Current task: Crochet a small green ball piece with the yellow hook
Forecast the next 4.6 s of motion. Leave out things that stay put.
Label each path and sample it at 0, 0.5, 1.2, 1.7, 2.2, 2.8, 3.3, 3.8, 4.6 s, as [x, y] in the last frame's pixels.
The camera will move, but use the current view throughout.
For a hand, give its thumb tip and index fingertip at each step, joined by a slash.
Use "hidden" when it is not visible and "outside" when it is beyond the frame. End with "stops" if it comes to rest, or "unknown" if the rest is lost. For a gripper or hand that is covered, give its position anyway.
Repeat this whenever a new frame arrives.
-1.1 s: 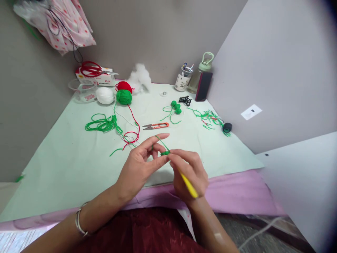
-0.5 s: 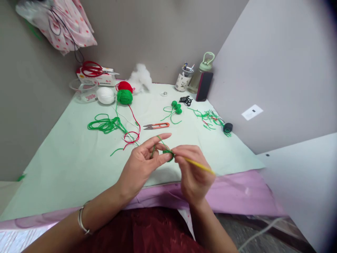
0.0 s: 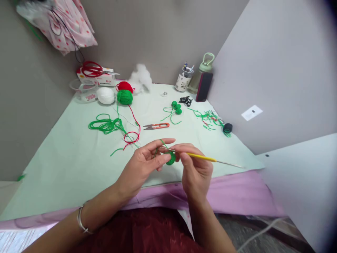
yellow crochet hook: [202, 157] [211, 151] [210, 172] [182, 186] [208, 153] [206, 173] [218, 163] [205, 151] [195, 171]
small green crochet piece: [171, 158] [168, 156] [166, 152] [169, 153] [173, 155] [165, 152] [163, 151] [163, 158] [161, 155]
left hand: [174, 153]/[175, 139] [172, 154]/[173, 140] [172, 150]/[172, 138] [175, 152]/[175, 138] [174, 153]/[176, 143] [169, 153]/[170, 139] [168, 147]/[170, 135] [168, 154]/[169, 132] [171, 154]/[166, 130]
right hand: [183, 151]/[177, 149] [192, 150]/[183, 151] [184, 159]/[177, 154] [175, 159]/[168, 155] [187, 148]/[179, 148] [183, 163]/[176, 157] [191, 153]/[182, 151] [187, 148]/[178, 150] [171, 156]/[163, 151]

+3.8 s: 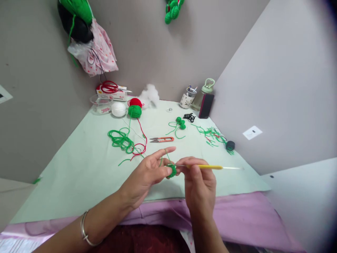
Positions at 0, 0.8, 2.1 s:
yellow crochet hook: [210, 167] [201, 185] [202, 163]
small green crochet piece: [172, 171] [170, 168] [179, 171]
left hand: [177, 167]/[177, 147] [179, 167]/[174, 145] [183, 177]/[181, 152]
right hand: [193, 163]/[186, 165] [179, 169]/[173, 165] [194, 160]/[187, 162]

